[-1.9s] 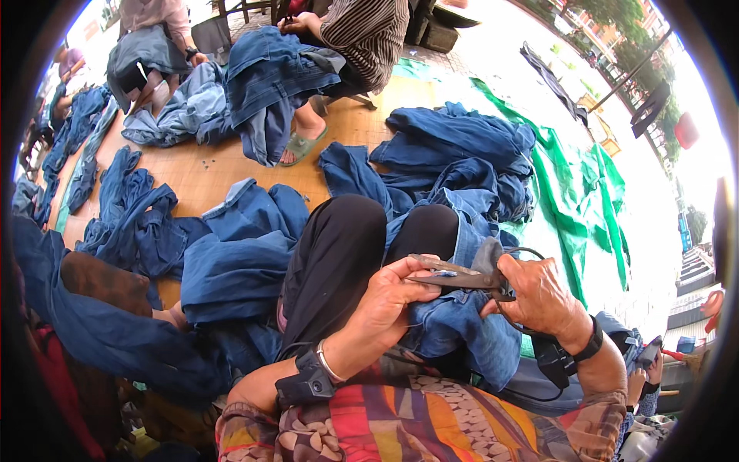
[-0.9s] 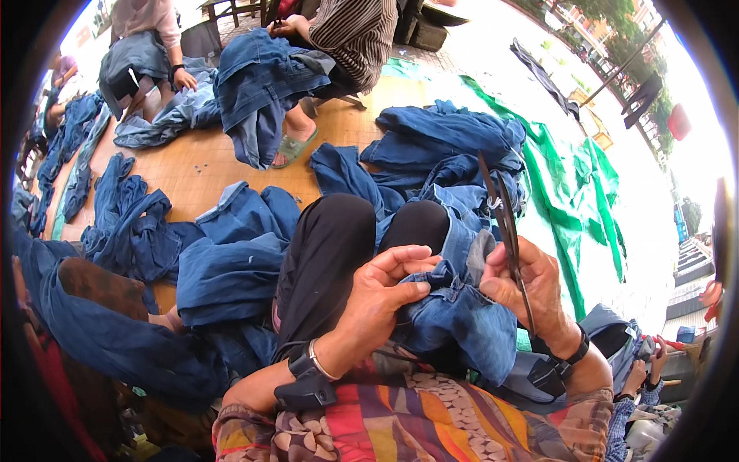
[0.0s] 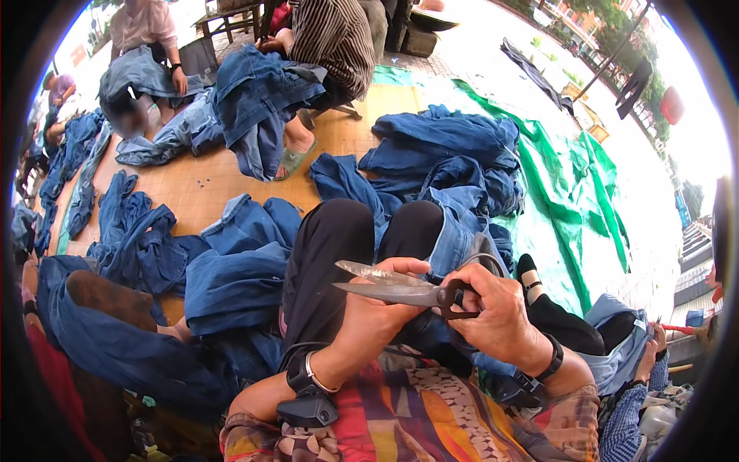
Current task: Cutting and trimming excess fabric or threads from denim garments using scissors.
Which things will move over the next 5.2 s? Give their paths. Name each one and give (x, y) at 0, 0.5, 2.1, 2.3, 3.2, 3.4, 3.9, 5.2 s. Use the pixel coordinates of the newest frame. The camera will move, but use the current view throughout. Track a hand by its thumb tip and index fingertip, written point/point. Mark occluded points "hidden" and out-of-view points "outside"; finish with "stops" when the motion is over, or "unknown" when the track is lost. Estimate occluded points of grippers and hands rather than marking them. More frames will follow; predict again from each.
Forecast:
large metal scissors: (433, 296) (472, 268) (453, 267) (443, 280) (455, 276) (448, 286) (456, 282) (451, 281)
blue jeans with grey pocket lining: (457, 277) (455, 290) (442, 296) (445, 298) (438, 304) (439, 307) (440, 307) (447, 300)
left hand: (427, 297)/(426, 269) (428, 291)/(434, 255) (440, 281)/(442, 250) (438, 272)/(437, 251) (444, 290)/(444, 266) (442, 287)/(441, 266) (441, 287)/(441, 268) (434, 290)/(437, 267)
right hand: (449, 309)/(456, 288) (463, 278)/(473, 263) (448, 289)/(460, 271) (451, 284)/(448, 272) (463, 275)/(452, 271) (460, 279)/(449, 278) (461, 278)/(454, 276) (456, 282)/(460, 272)

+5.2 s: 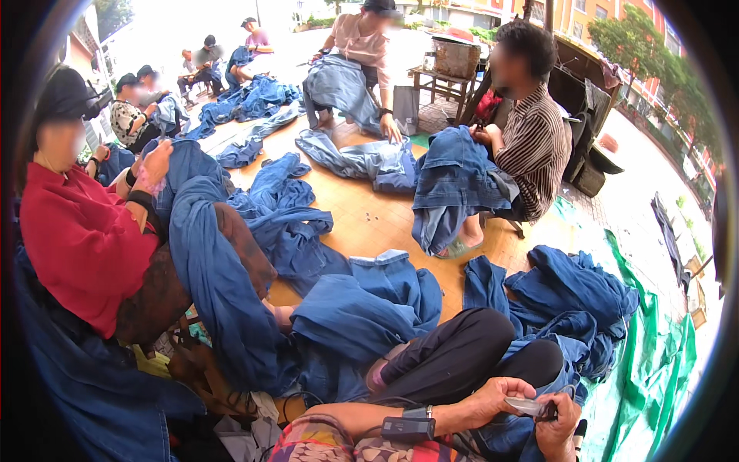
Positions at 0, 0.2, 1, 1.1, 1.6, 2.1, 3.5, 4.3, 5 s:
large metal scissors: (537, 409) (537, 408) (575, 386) (574, 393) (540, 389) (555, 414) (560, 415) (572, 433) (541, 458)
left hand: (522, 410)/(534, 394) (528, 402)/(533, 393) (522, 401)/(529, 386) (525, 403)/(531, 389) (518, 414)/(529, 393) (523, 406)/(529, 388) (530, 408)/(537, 385) (506, 375)/(514, 390) (556, 398)/(555, 405)
right hand: (539, 411)/(548, 405) (539, 411)/(546, 403) (554, 400)/(576, 390) (552, 408)/(573, 398) (532, 403)/(544, 390) (540, 438)/(570, 412) (547, 436)/(580, 418) (545, 452)/(549, 450) outside

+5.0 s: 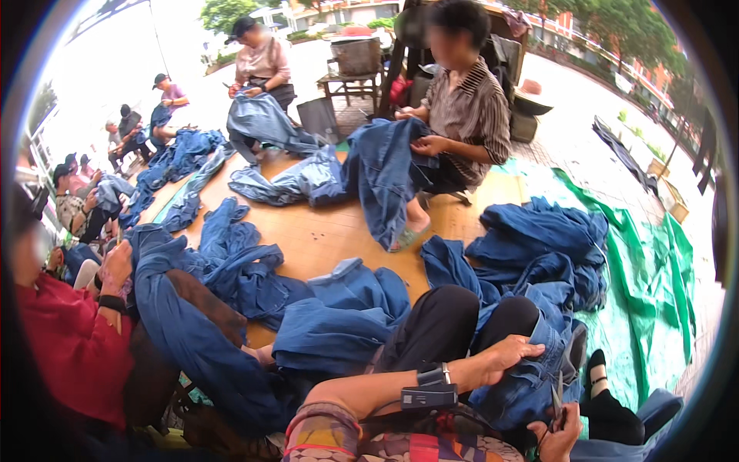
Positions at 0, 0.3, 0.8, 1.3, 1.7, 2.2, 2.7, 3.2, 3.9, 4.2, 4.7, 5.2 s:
large metal scissors: (558, 407) (577, 393) (659, 327) (569, 269) (529, 353) (541, 333) (564, 361) (547, 367) (561, 363) (568, 347) (554, 339) (542, 339)
blue jeans with grey pocket lining: (533, 372) (545, 357) (584, 342) (498, 321) (512, 320) (523, 319) (526, 322) (522, 330) (541, 332) stops
left hand: (546, 347)/(548, 353) (555, 333)/(563, 338) (589, 339)/(601, 328) (451, 314)/(463, 304) (466, 329)/(483, 319) (497, 348)/(511, 336) (519, 405)/(529, 390) (525, 366)/(535, 349) (523, 361)/(544, 341) (528, 369)/(537, 351) (520, 370)/(534, 345) (513, 380)/(539, 358)
right hand: (528, 424)/(556, 415) (568, 402)/(586, 391) (644, 319)/(643, 316) (554, 275)/(559, 273) (508, 363)/(529, 358) (513, 356)/(537, 353) (547, 365)/(559, 364) (528, 380)/(542, 379) (546, 370)/(561, 361) (545, 363)/(558, 357) (541, 361)/(547, 348) (530, 366)/(530, 352)

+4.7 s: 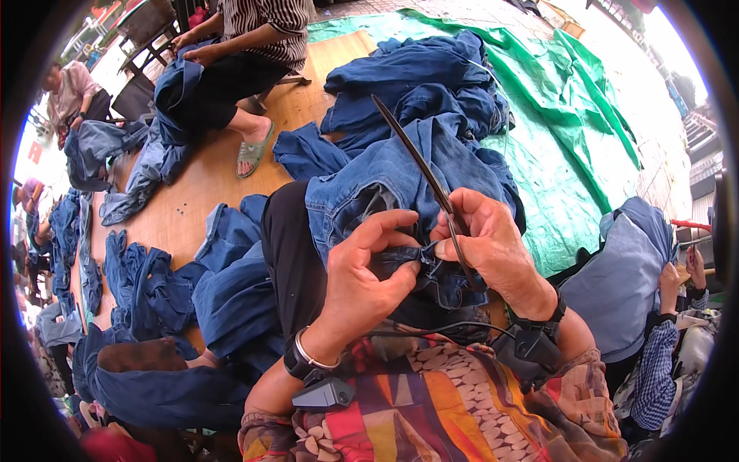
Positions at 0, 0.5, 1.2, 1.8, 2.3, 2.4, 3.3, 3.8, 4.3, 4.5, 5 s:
large metal scissors: (445, 202) (428, 207) (433, 199) (426, 207) (449, 214) (447, 224) (442, 222) (452, 225) (470, 227) (449, 258) (452, 284)
blue jeans with grey pocket lining: (410, 202) (411, 201) (408, 200) (406, 198) (405, 206) (403, 205) (401, 204) (402, 202) (402, 222) (407, 222) (422, 222)
left hand: (412, 265)/(414, 224) (409, 281)/(429, 242) (400, 249)/(391, 207) (408, 242)/(394, 209) (384, 229)/(373, 200) (383, 229)/(373, 201) (394, 233)/(376, 208) (396, 233)/(378, 204) (396, 273)/(386, 231) (405, 299)/(396, 240) (426, 302)/(425, 265)
right hand: (437, 242)/(440, 219) (426, 252)/(420, 228) (411, 252)/(424, 231) (417, 230)/(428, 214) (449, 256)/(466, 211) (450, 271)/(467, 214) (441, 267)/(466, 214) (451, 265)/(478, 224) (447, 278)/(462, 255) (438, 296)/(451, 275) (418, 325)/(443, 299)

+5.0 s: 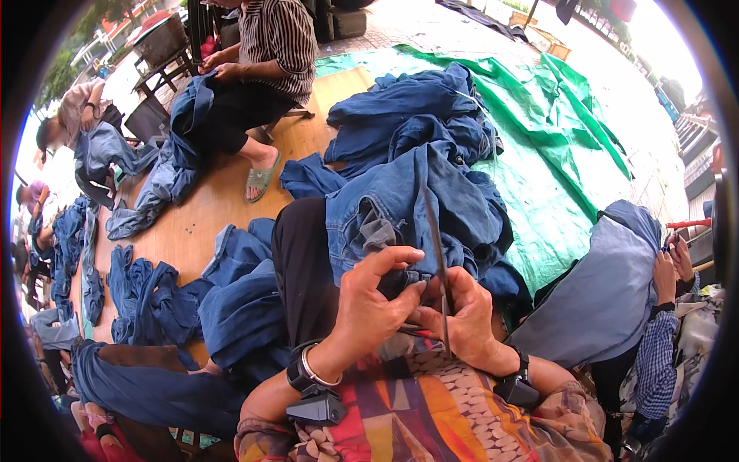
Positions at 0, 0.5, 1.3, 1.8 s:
large metal scissors: (442, 275) (476, 258) (442, 220) (459, 209)
blue jeans with grey pocket lining: (413, 222) (416, 219) (413, 214) (410, 207)
left hand: (420, 289)/(417, 254) (423, 279)/(441, 245) (416, 279)/(429, 246) (413, 267)/(420, 234)
right hand: (414, 312)/(435, 289) (451, 286)/(466, 266) (435, 260)/(437, 241) (435, 253)/(445, 232)

